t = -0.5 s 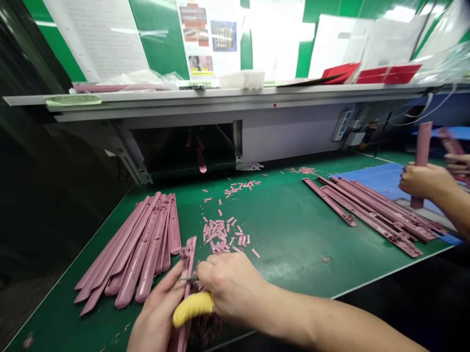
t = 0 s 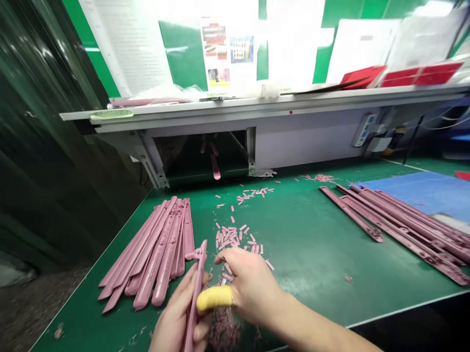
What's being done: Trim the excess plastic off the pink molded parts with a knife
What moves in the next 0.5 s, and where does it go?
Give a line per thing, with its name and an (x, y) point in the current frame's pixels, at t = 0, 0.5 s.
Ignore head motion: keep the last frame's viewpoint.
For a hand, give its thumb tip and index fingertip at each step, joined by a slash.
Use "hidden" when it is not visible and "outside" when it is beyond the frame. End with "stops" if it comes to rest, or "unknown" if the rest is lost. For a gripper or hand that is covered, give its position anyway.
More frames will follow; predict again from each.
small trimming knife: (224, 269) (212, 289)
right hand: (201, 302)/(216, 274) (206, 304)/(225, 302)

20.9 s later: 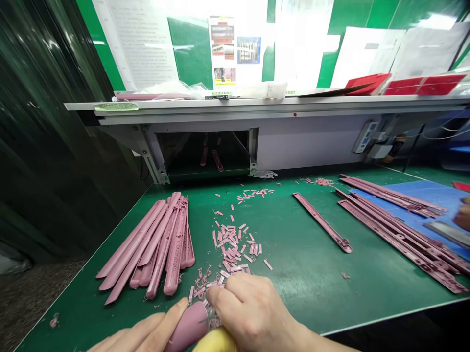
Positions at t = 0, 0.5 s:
right hand: (207, 320)/(218, 314) (209, 306)/(219, 315)

